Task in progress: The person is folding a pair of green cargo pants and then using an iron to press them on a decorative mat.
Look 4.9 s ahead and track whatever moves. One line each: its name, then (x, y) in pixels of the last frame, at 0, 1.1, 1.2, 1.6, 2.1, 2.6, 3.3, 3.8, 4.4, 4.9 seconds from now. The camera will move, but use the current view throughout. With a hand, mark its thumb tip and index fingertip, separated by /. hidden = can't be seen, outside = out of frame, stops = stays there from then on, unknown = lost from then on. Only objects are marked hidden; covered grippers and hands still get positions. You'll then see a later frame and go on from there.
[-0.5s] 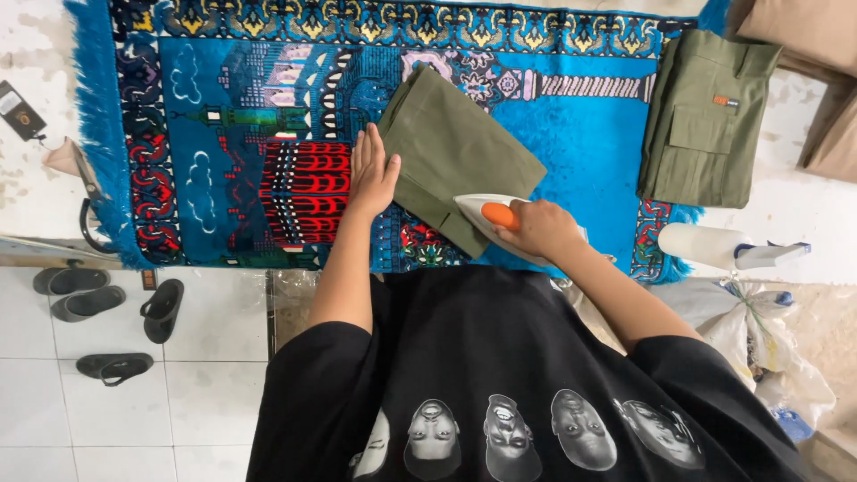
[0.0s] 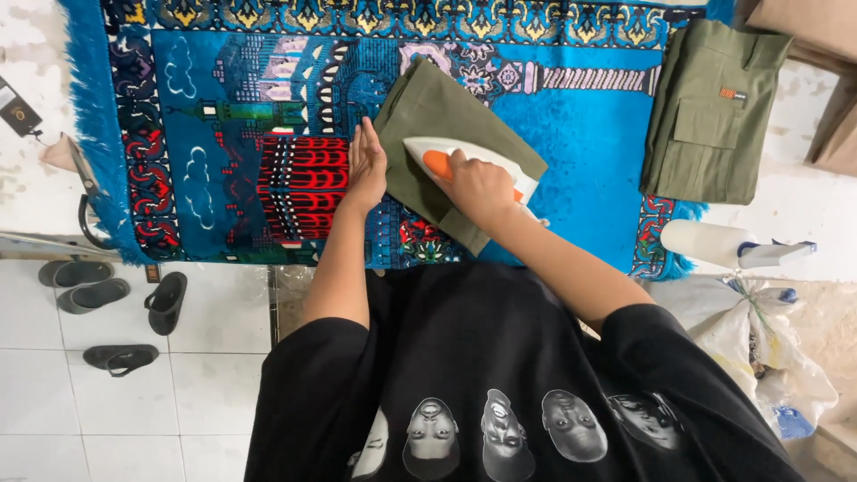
folded green cargo pants: (453, 145) (453, 145) (453, 145) (453, 145) (453, 145) (463, 160) (454, 196) (444, 173) (470, 179) (469, 177)
white iron with orange handle: (465, 171) (457, 169) (444, 151) (459, 116) (521, 222) (591, 176) (603, 194) (603, 195) (583, 218) (477, 201)
left hand: (374, 143)/(366, 120) (365, 148)/(357, 121) (361, 151)/(354, 122) (372, 152)/(365, 118) (393, 149)/(363, 119) (405, 155)/(373, 115) (388, 207)/(375, 188) (475, 250)/(484, 253) (470, 259)/(432, 225) (450, 234)/(429, 194)
right hand: (442, 184)/(463, 170) (431, 179)/(455, 167) (415, 162)/(441, 149) (437, 110)/(463, 103) (511, 235)/(533, 221) (583, 160)/(606, 177) (604, 194)/(616, 198) (605, 208)/(615, 212) (589, 238)/(605, 209) (478, 193)/(478, 162)

